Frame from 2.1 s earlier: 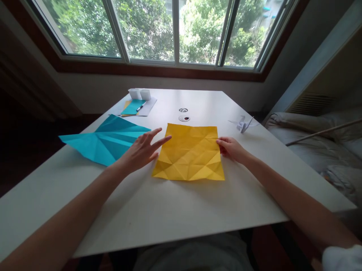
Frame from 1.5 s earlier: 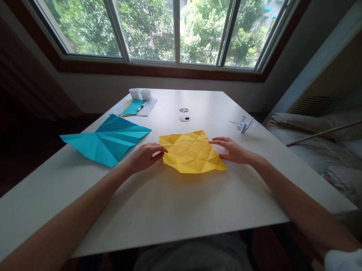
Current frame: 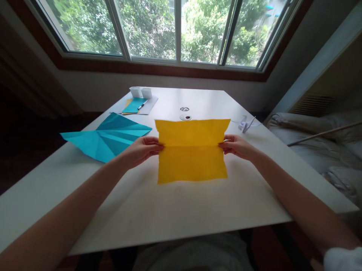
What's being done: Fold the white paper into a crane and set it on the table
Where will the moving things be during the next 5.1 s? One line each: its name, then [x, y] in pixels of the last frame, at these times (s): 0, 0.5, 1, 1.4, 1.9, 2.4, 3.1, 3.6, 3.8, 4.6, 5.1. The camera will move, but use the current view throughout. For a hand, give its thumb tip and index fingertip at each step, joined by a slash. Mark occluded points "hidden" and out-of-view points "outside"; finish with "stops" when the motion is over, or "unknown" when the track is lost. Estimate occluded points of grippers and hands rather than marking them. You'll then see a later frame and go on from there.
yellow creased square paper: [192, 148] [191, 168] [195, 168] [193, 168] [193, 169] [194, 160] [194, 163] [195, 157] [210, 129] [194, 159] [195, 152]
left hand: [164, 146]/[165, 143] [169, 156]/[174, 157] [190, 175]/[192, 162] [192, 179]/[192, 159] [180, 184]/[181, 157] [176, 171]/[177, 161] [183, 158]/[181, 148] [181, 152]/[178, 143] [177, 148]/[176, 145] [182, 168]/[189, 167] [184, 163]/[183, 142]
right hand: [219, 145]/[218, 143] [217, 151]/[212, 153] [204, 163]/[197, 154] [197, 177]/[194, 155] [206, 183]/[201, 155] [212, 154]/[206, 150] [202, 164]/[197, 154] [205, 148]/[200, 143] [219, 133]/[218, 130] [207, 167]/[199, 163] [205, 159]/[204, 144]

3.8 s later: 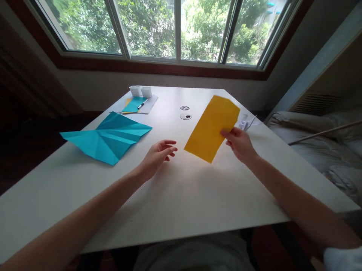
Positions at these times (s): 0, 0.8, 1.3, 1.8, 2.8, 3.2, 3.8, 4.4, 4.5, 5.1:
yellow creased square paper: [212, 128] [195, 159] [196, 151] [196, 158] [194, 162] [197, 162] [195, 160] [193, 161] [193, 161] [199, 162]
left hand: [178, 147]/[177, 144] [184, 167]/[190, 166] [186, 162]/[184, 141] [186, 163]/[187, 163] [192, 175]/[186, 151] [190, 178]/[186, 150] [188, 177]/[182, 149] [187, 177]/[183, 148] [187, 177]/[183, 148] [184, 170]/[183, 149]
right hand: [221, 132]/[220, 129] [209, 166]/[201, 163] [207, 158]/[206, 143] [206, 158]/[204, 157] [197, 167]/[199, 148] [204, 169]/[205, 145] [191, 184]/[186, 161] [192, 167]/[188, 151] [191, 169]/[189, 151] [206, 154]/[204, 146]

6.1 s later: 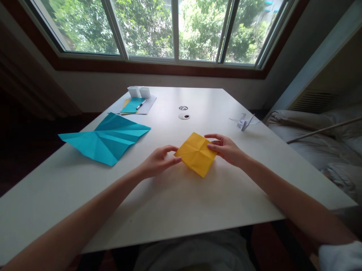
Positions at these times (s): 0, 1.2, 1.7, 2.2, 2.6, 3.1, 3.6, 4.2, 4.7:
yellow creased square paper: [197, 153] [191, 163] [193, 169] [189, 154] [190, 159] [191, 163] [190, 163] [192, 166] [189, 165]
left hand: [182, 160]/[183, 154] [195, 165]/[192, 150] [190, 159]/[190, 151] [169, 154]/[167, 137] [176, 160]/[178, 152] [183, 173]/[188, 160] [168, 170]/[172, 156] [173, 167]/[182, 162] [161, 161]/[158, 151]
right hand: [207, 145]/[204, 138] [199, 155]/[195, 149] [199, 157]/[197, 150] [213, 152]/[212, 137] [211, 153]/[210, 138] [200, 170]/[193, 157] [209, 170]/[203, 149] [212, 155]/[210, 145] [215, 162]/[214, 150]

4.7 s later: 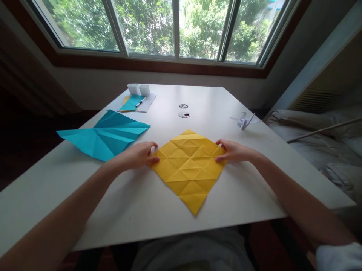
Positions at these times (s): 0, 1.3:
yellow creased square paper: [189, 163] [190, 151]
left hand: [160, 159]/[158, 148] [159, 150]/[157, 150]
right hand: [216, 161]/[214, 149] [221, 150]/[224, 148]

